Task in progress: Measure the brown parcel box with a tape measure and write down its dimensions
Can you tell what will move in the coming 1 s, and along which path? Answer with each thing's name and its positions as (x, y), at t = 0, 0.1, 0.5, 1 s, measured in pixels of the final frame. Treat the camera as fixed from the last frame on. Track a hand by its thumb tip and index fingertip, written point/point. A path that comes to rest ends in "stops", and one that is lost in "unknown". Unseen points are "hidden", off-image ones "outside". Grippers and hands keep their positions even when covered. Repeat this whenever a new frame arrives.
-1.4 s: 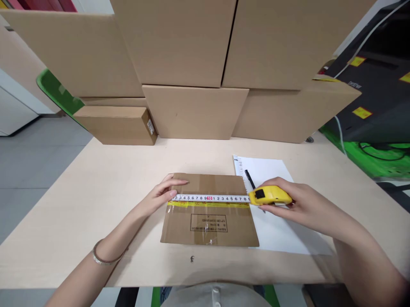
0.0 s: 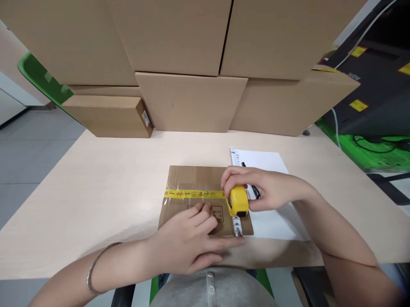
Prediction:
yellow tape measure: (238, 201) (237, 190) (231, 153) (236, 192)
right hand: (248, 203)/(228, 202) (246, 189)/(227, 188) (234, 157)/(224, 149) (247, 196)/(228, 190)

